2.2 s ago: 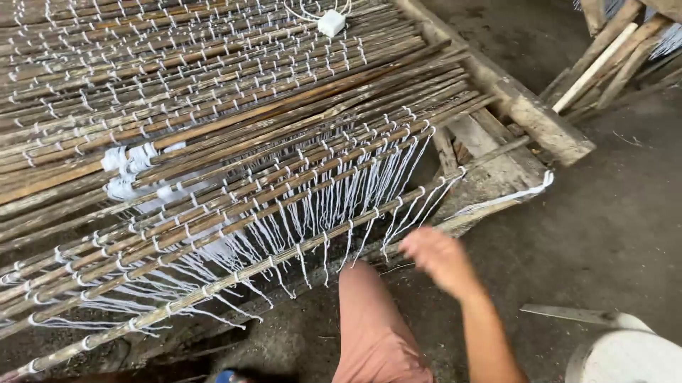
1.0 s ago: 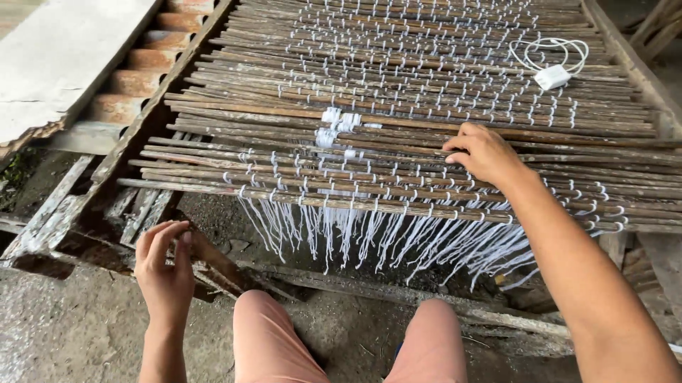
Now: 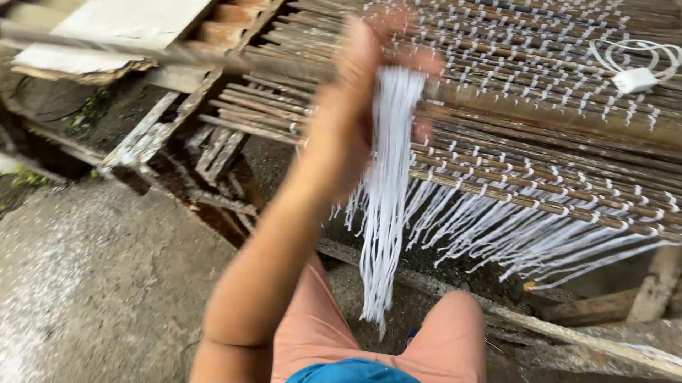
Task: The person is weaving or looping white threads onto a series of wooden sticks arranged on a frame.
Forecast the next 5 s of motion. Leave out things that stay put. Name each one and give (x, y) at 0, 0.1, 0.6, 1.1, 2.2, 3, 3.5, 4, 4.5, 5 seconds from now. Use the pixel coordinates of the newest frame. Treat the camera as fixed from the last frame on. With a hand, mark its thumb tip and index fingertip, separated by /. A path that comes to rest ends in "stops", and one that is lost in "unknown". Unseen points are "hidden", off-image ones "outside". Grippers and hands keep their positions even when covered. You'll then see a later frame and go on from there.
wooden stick with bunched white threads: (362, 80) (411, 148) (423, 201) (446, 222) (413, 217) stops
bundle of white threads: (388, 181) (376, 211) (340, 225) (328, 218) (411, 233) (396, 226) (399, 226) (400, 225) (387, 220) (382, 221)
left hand: (362, 27)/(428, 30) (376, 110)/(412, 130) (346, 164)/(355, 171) (327, 166)/(345, 171) (417, 226)/(420, 226) (407, 226)/(407, 226) (407, 226)/(411, 232) (408, 224)/(410, 229) (405, 219)/(394, 231) (388, 219)/(392, 222)
right hand: (638, 177)/(630, 150) (603, 223)/(594, 198) (574, 250)/(570, 236) (532, 252)/(528, 239) (431, 226)/(430, 222) (456, 234)/(450, 230) (431, 242)/(438, 226) (438, 239)/(424, 224) (451, 232)/(445, 227) (428, 222)/(415, 214)

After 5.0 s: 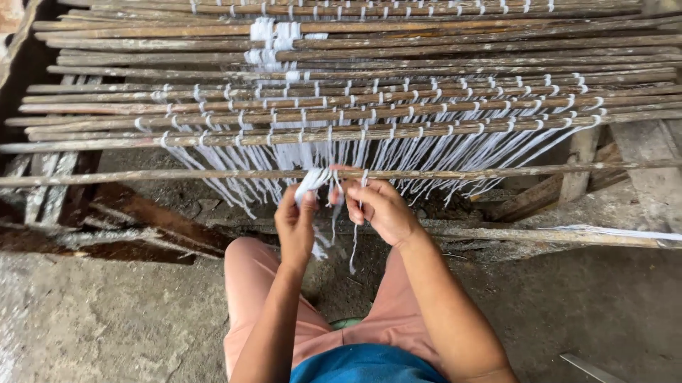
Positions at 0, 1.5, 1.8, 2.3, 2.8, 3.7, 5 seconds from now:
bundle of white threads: (310, 190) (312, 192) (311, 194) (309, 193) (299, 194) stops
right hand: (348, 185)/(333, 180) (407, 225)/(409, 234) (325, 200)/(324, 186) (323, 187)/(325, 184) (400, 183)/(383, 191) (481, 206)/(463, 190) (513, 183)/(490, 202)

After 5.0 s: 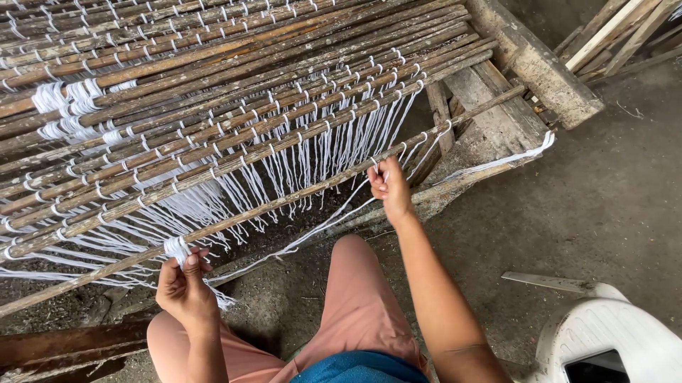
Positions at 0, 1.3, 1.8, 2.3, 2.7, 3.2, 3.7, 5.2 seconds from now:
bundle of white threads: (181, 255) (197, 251) (198, 253) (200, 251) (202, 250) (190, 257) stops
left hand: (191, 257)/(193, 255) (195, 253)/(200, 245) (204, 257)/(205, 251) (206, 256)/(213, 251) (221, 257)/(225, 259) (196, 264)/(205, 268) (199, 253)/(207, 242) (210, 245)/(210, 245)
right hand: (386, 159)/(375, 182) (355, 251)/(372, 233) (231, 244)/(221, 232) (216, 242)/(213, 238) (227, 238)/(223, 236) (237, 243)/(235, 242) (216, 247)/(213, 243) (218, 235)/(215, 227)

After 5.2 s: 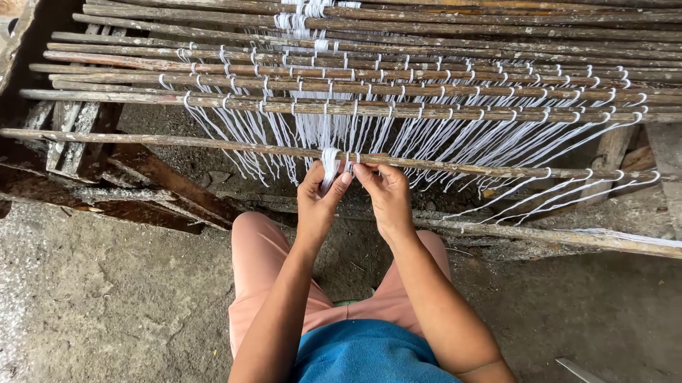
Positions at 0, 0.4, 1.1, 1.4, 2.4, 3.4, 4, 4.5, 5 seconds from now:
wooden stick with bunched white threads: (357, 157) (357, 157) (357, 157) (357, 157) (357, 157) (356, 181) (367, 184) (371, 165) (354, 155)
bundle of white threads: (329, 172) (323, 167) (315, 171) (316, 171) (327, 179) (325, 184) (315, 180) (314, 172) (309, 164)
left hand: (351, 174)/(349, 175) (345, 163)/(337, 181) (329, 161)/(332, 167) (330, 164)/(331, 168) (350, 182)/(356, 182) (355, 194)/(350, 194) (329, 185)/(347, 175) (317, 180)/(334, 179) (311, 164)/(331, 170)
right hand: (356, 169)/(356, 162) (401, 167)/(400, 167) (431, 174)/(423, 175) (400, 184)/(386, 172) (361, 219)/(349, 216) (350, 243)/(348, 252) (384, 199)/(395, 157) (425, 160)/(401, 152) (388, 187)/(386, 147)

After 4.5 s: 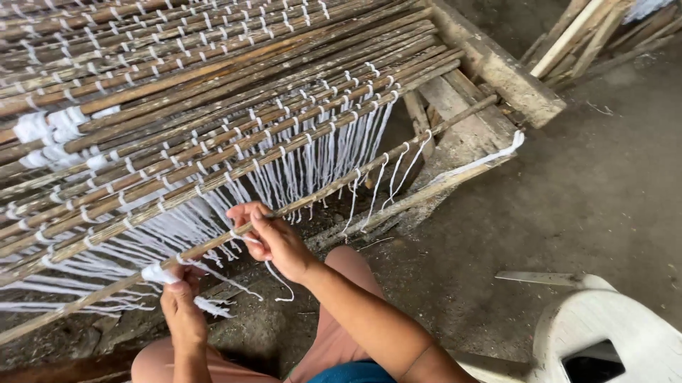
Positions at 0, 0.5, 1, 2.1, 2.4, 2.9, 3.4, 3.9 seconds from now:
wooden stick with bunched white threads: (229, 235) (211, 234) (219, 230) (219, 220) stops
bundle of white threads: (167, 279) (162, 272) (162, 271) (161, 272) (171, 270) (172, 271) (159, 271) (155, 271)
left hand: (170, 288)/(199, 270) (161, 273)/(195, 261) (167, 270)/(173, 274) (169, 267)/(175, 264) (175, 264)/(181, 262) (168, 275)/(175, 270) (153, 276)/(162, 273) (153, 275)/(162, 269)
right hand: (253, 215)/(230, 219) (242, 254)/(223, 217) (192, 250)/(189, 277) (323, 182)/(312, 191) (300, 236)/(295, 249) (202, 263)/(192, 260) (211, 235)/(205, 235) (194, 238)/(191, 240)

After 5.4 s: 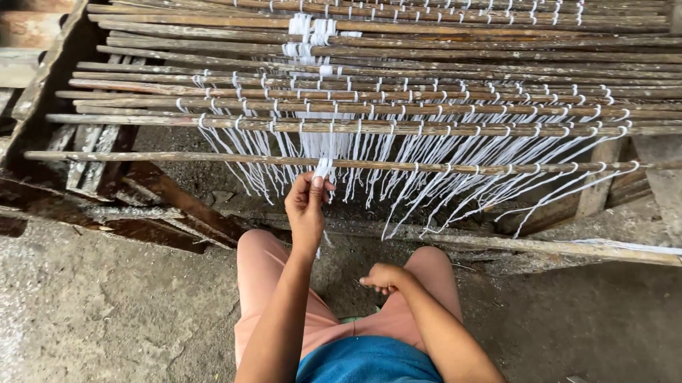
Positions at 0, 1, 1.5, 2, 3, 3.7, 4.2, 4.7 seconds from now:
bundle of white threads: (322, 176) (324, 179) (324, 179) (323, 182) (322, 185) (325, 191) (322, 187) (320, 181)
left hand: (318, 177)/(327, 179) (327, 185)/(328, 187) (325, 192)/(328, 193) (324, 203)/(326, 203) (316, 200)/(319, 202) (326, 211)/(324, 217) (331, 206)/(327, 209) (340, 204)/(336, 181)
right hand: (361, 282)/(372, 288) (326, 182)/(330, 176) (340, 177)/(336, 177) (326, 195)/(327, 195) (324, 225)/(328, 209) (352, 228)/(350, 235) (367, 267)/(345, 251) (331, 219)/(319, 198)

